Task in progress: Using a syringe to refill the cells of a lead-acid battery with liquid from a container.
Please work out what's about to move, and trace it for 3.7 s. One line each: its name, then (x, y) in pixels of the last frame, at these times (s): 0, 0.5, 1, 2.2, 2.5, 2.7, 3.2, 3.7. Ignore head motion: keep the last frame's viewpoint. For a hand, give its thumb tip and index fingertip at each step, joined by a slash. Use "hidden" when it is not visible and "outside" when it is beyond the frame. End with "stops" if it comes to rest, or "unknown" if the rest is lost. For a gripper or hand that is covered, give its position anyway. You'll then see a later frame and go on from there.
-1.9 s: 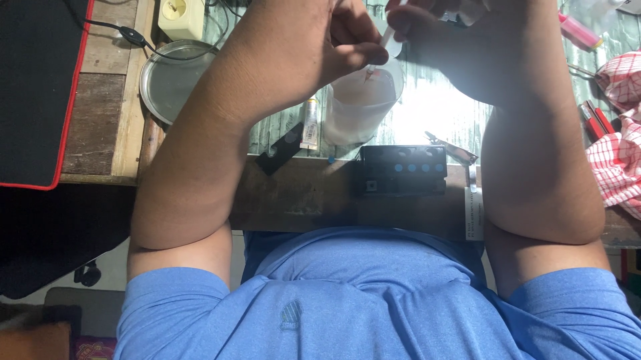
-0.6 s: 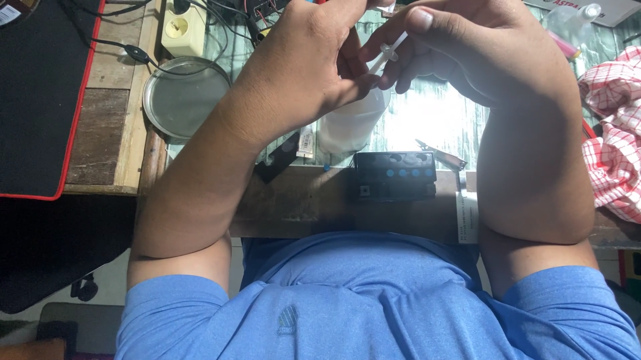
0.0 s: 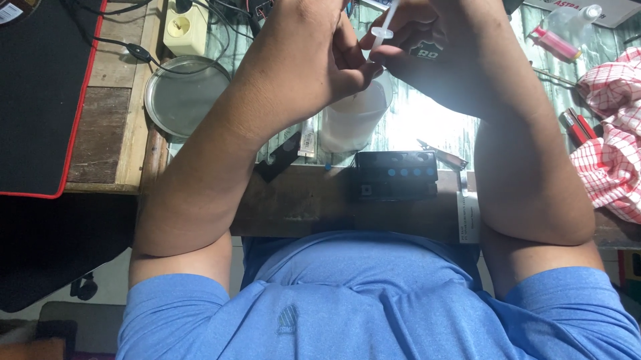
thin clear plastic syringe: (380, 37) (396, 19) (552, 46) (441, 160) (438, 159) (432, 157) stops
left hand: (365, 75)/(350, 48) (353, 80)/(334, 53) (345, 227)/(335, 161) (371, 203)/(358, 153) stops
right hand: (377, 51)/(395, 42) (388, 30)/(402, 20) (530, 55)/(541, 18) (435, 165)/(482, 156) (434, 161)/(476, 153) (428, 158)/(470, 148) (428, 161)/(467, 155) (426, 165)/(451, 162)

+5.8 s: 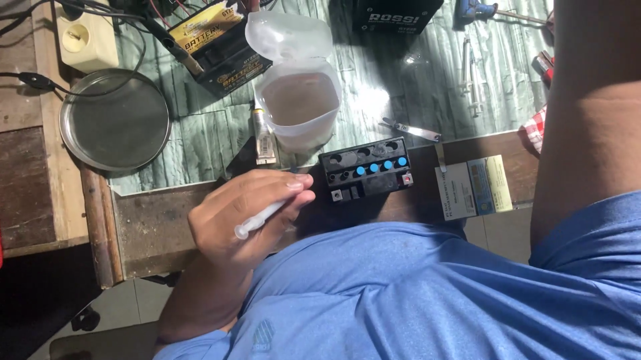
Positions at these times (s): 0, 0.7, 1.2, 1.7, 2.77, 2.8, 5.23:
thin clear plastic syringe: (262, 215) (270, 226) (300, 224) hidden hidden hidden (305, 52)
left hand: (312, 197)/(298, 186) (313, 208)/(301, 197) (319, 217)/(319, 205) (329, 234)/(323, 196) (324, 74)/(331, 56) (324, 73)/(334, 54) (310, 65)/(306, 65)

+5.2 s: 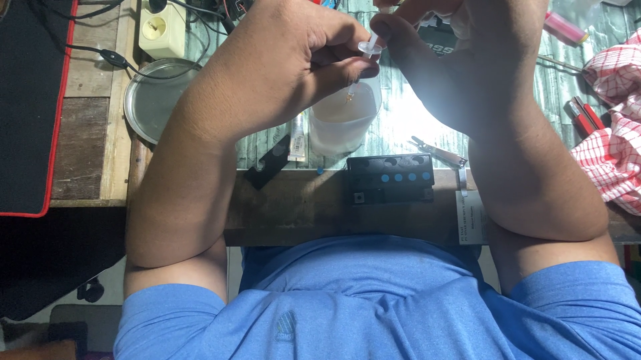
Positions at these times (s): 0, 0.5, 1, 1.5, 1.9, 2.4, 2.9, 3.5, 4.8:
thin clear plastic syringe: (367, 54) (368, 54) (373, 54) (381, 63) (388, 62) (389, 62) (513, 62) (415, 169) (404, 171)
left hand: (368, 66)/(365, 65) (367, 62)/(367, 69) (364, 80)/(365, 68) (357, 87)/(374, 29) (371, 90)/(363, 36) (369, 87)/(371, 13) (321, 61)/(306, 61) (293, 113)/(303, 81) (298, 111)/(306, 74)

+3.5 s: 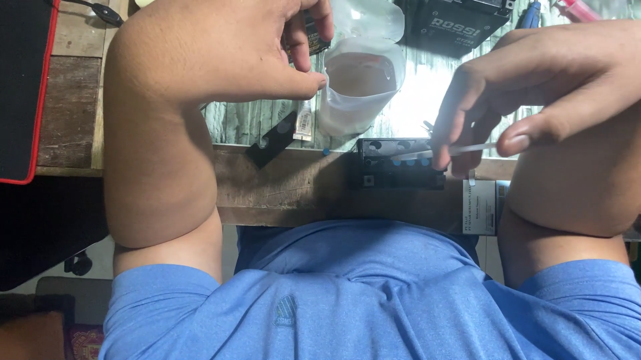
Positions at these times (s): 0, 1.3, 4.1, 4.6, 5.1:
thin clear plastic syringe: (441, 152) (425, 155) (412, 22) stops
left hand: (310, 85)/(322, 50) (315, 83)/(325, 43) (394, 47)/(396, 27) (406, 38)/(405, 21) (405, 36)/(402, 21)
right hand: (505, 148)/(449, 152) (470, 159)/(439, 141) unknown

